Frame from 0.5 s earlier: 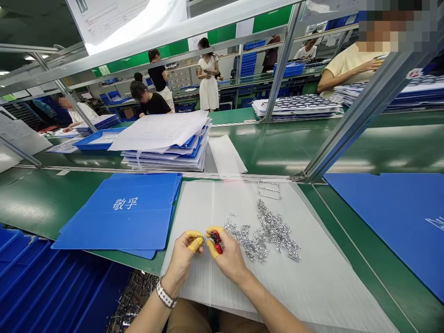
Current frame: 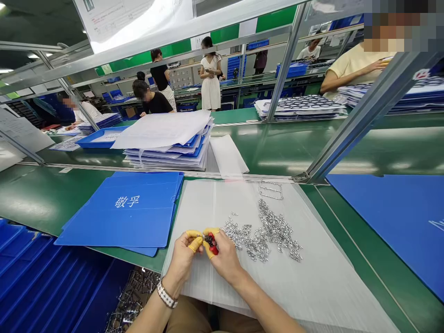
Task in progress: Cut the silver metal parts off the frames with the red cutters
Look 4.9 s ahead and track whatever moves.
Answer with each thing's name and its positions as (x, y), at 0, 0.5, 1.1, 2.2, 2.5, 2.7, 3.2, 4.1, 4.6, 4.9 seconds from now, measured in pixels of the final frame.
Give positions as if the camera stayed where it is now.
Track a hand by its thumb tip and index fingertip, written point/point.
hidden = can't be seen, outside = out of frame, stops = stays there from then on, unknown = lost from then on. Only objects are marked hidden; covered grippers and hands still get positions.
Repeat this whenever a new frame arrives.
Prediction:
small silver metal part: (203, 239) (201, 237) (198, 238) (195, 245) (196, 246) (196, 247) (194, 244) (197, 248) (195, 245) (195, 243)
left hand: (203, 237)/(201, 235) (200, 235)/(198, 234) (196, 236)/(193, 234) (192, 245)/(192, 243) (193, 246)/(194, 245) (192, 246)/(193, 245) (192, 241)/(190, 239) (193, 249)/(194, 247) (192, 244)/(190, 242) (193, 241)/(190, 239)
right hand: (209, 243)/(204, 236) (209, 244)/(202, 234) (206, 239)/(203, 229) (215, 255)/(211, 254) (217, 255)/(215, 257) (218, 254)/(217, 257) (215, 251)/(209, 244) (217, 259)/(211, 257) (220, 254)/(216, 254) (221, 251)/(217, 251)

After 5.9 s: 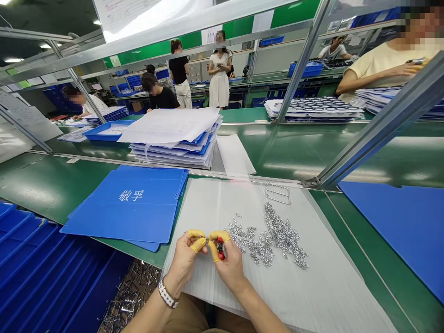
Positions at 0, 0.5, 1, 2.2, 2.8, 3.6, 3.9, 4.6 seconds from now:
red-handled cutters: (220, 248) (218, 252) (210, 253) (213, 245) (218, 252) (217, 255) (217, 253) (223, 248)
small silver metal part: (207, 240) (205, 242) (200, 242) (200, 240) (200, 245) (201, 248) (201, 247) (203, 241)
left hand: (207, 238)/(203, 236) (204, 240)/(201, 238) (200, 241)/(197, 239) (199, 242)/(197, 239) (196, 244)/(196, 243) (197, 247)/(198, 247) (197, 245)/(196, 243) (203, 239)/(200, 237)
right hand: (215, 242)/(212, 240) (211, 246)/(209, 243) (208, 248)/(202, 244) (205, 244)/(204, 232) (221, 256)/(213, 248) (220, 258)/(213, 255) (220, 257)/(214, 252) (224, 252)/(219, 246)

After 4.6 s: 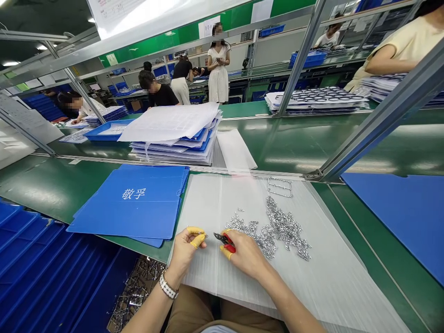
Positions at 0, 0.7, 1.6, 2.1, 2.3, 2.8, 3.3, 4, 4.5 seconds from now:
red-handled cutters: (226, 242) (226, 239) (222, 246) (221, 248) (220, 250) (234, 240) (231, 240) (219, 233) (216, 234)
small silver metal part: (206, 236) (211, 230) (208, 243) (208, 244) (207, 247) hidden hidden hidden hidden
left hand: (206, 234)/(203, 232) (210, 229)/(211, 234) (204, 244)/(210, 250) (202, 246)/(209, 254) (202, 249)/(209, 256) (212, 249)/(217, 238) (186, 230)/(190, 228) (200, 231)/(202, 235) (205, 235)/(204, 235)
right hand: (227, 246)/(222, 240) (225, 244)/(221, 237) (229, 247)/(221, 242) (232, 249)/(223, 247) (232, 251)/(224, 250) (237, 241)/(229, 232) (231, 240)/(226, 232) (209, 234)/(209, 226) (205, 236)/(207, 227)

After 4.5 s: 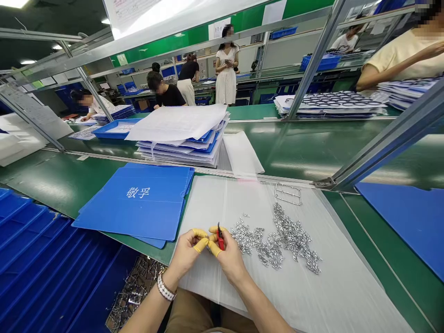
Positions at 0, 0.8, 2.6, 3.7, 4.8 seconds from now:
red-handled cutters: (220, 239) (224, 289) (256, 217) (274, 113) (255, 148)
white foam sheet: (179, 122) (179, 122) (179, 122) (198, 108) (244, 147)
left hand: (209, 239)/(208, 239) (185, 248)/(185, 239) (166, 197)/(168, 193) (173, 120)/(177, 119) (243, 171)/(240, 173)
right hand: (209, 240)/(211, 231) (228, 296)/(223, 276) (242, 205)/(242, 202) (266, 110)/(272, 104) (257, 148)/(255, 143)

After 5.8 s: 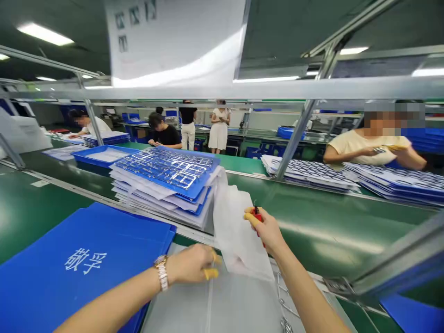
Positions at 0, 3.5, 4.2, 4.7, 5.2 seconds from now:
red-handled cutters: (257, 216) (123, 301) outside (132, 301) (159, 312)
blue tray of metal frames: (169, 168) (40, 276) (51, 311) (51, 284) (95, 272)
right hand: (246, 212)/(246, 211) (113, 300)/(118, 288) outside/(121, 332) (130, 302)/(130, 293) (152, 317)/(159, 305)

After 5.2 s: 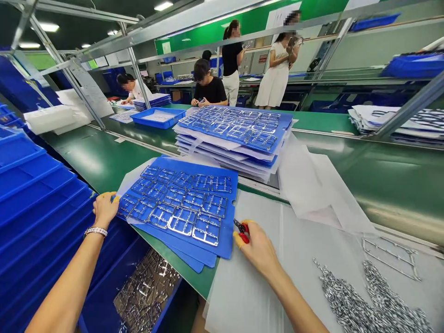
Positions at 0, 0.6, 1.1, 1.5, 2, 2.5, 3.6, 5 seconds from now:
red-handled cutters: (242, 232) (260, 302) outside outside (307, 317) (267, 289) (283, 287) (279, 308)
silver metal frame with parts: (207, 228) (207, 228) (207, 225) (248, 254) (265, 281) (265, 284) (270, 285) (273, 282)
left hand: (127, 198)/(124, 193) (205, 243)/(219, 222) (207, 233)/(215, 214) (228, 235)/(234, 216) (244, 250)/(263, 246) (242, 250)/(266, 251) (246, 252)/(267, 251) (241, 248)/(266, 249)
right hand: (238, 234)/(241, 229) (247, 306)/(250, 274) outside outside (307, 324)/(293, 280) (271, 293)/(269, 274) (286, 290)/(285, 272) (283, 311)/(282, 296)

